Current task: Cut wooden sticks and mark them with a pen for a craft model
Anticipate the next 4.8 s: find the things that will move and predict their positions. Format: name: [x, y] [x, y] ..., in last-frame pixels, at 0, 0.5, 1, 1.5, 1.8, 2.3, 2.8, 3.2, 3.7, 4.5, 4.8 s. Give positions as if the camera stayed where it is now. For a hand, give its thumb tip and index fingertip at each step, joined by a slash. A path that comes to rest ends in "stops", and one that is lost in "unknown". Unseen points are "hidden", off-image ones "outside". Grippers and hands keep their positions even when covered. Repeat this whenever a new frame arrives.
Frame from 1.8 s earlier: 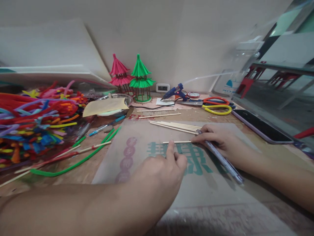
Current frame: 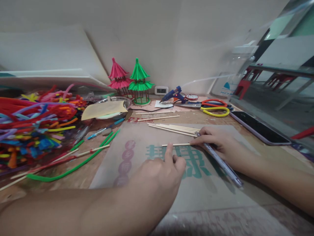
purple pen: [221, 161] [221, 161] [220, 161] [249, 150] [235, 142] [232, 141] stops
left hand: [168, 176]/[177, 167] [165, 176]/[179, 162] [165, 175]/[178, 161] [160, 168]/[173, 159] [157, 168]/[171, 164] [155, 171]/[169, 165] [151, 178]/[169, 165] [154, 175]/[169, 164] [155, 172]/[170, 165] stops
right hand: [196, 144]/[189, 147] [197, 144]/[189, 147] [197, 144]/[189, 148] [206, 136]/[198, 140] [200, 136]/[207, 139] [197, 138]/[207, 143] stops

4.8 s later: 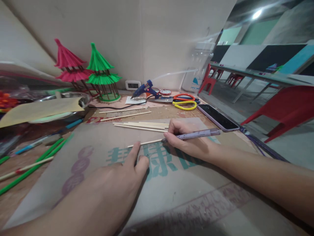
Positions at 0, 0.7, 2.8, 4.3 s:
purple pen: [193, 136] [192, 135] [198, 145] [198, 144]
thin wooden stick: [146, 143] [147, 143] [132, 115] [132, 117]
left hand: [116, 182]/[140, 167] [117, 179]/[140, 169] [117, 123]/[119, 126] [116, 128]/[117, 132]
right hand: [164, 135]/[173, 139] [163, 134]/[172, 139] [166, 138]/[168, 143] [166, 137]/[165, 140]

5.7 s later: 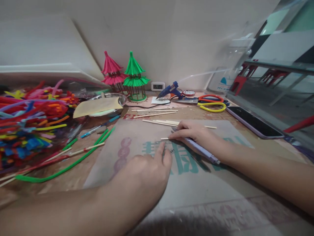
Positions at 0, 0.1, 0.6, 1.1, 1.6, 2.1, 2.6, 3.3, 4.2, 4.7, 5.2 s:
purple pen: [197, 146] [196, 146] [193, 146] [192, 146] [193, 147] [193, 147] [193, 147] [204, 139] [198, 146] stops
thin wooden stick: [177, 138] [176, 138] [172, 139] stops
left hand: [152, 168]/[167, 151] [154, 168]/[169, 150] [159, 166]/[170, 153] [155, 167]/[167, 154] [156, 167]/[168, 155] [158, 169]/[169, 154] [160, 168]/[169, 156] [155, 165]/[168, 155] [164, 169]/[173, 153] [163, 166]/[171, 153] [164, 168]/[172, 154]
right hand: [176, 139]/[169, 141] [175, 140]/[167, 141] [171, 141]/[164, 143] [169, 142]/[163, 143] [170, 141]/[163, 143] [169, 141]/[164, 143] [169, 141]/[163, 144] [177, 133]/[172, 136] [173, 138]/[169, 143] stops

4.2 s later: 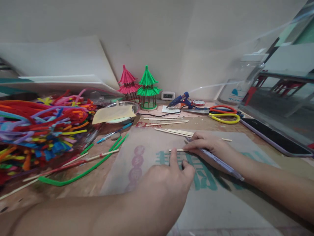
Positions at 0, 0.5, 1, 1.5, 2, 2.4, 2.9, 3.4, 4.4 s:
purple pen: [216, 159] [216, 159] [217, 158] [217, 158] [215, 157] [245, 141] [239, 141] stops
left hand: [178, 181]/[187, 164] [178, 178]/[186, 165] [179, 181]/[187, 165] [178, 181]/[186, 165] [176, 181]/[187, 165] [166, 175]/[184, 162] [162, 172]/[180, 163] stops
right hand: [188, 149]/[183, 153] [187, 149]/[183, 153] [187, 149]/[183, 153] [187, 150]/[184, 153] [187, 149]/[184, 152] [204, 134]/[197, 137] [207, 135]/[213, 141] [209, 137]/[217, 144] [205, 139]/[216, 146]

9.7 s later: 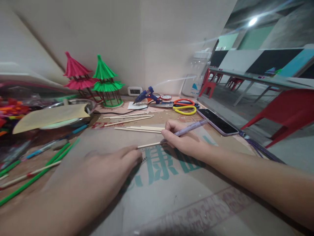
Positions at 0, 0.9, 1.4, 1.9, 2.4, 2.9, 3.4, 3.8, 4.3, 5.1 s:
purple pen: [185, 130] [190, 147] [191, 144] [174, 151] [177, 151] stops
thin wooden stick: [147, 145] [137, 120] [131, 122] stops
thin wooden stick: hidden [145, 131] [144, 134] [143, 146] [142, 147] [146, 148] [144, 150] stops
left hand: [122, 163]/[138, 160] [122, 126]/[123, 128] [125, 135]/[125, 138] unknown
right hand: [161, 132]/[170, 137] [160, 141]/[166, 146] [160, 136]/[161, 140] [156, 143]/[150, 145] [158, 143]/[154, 146] [159, 143]/[155, 147] [157, 146]/[153, 151] [157, 147]/[150, 150] stops

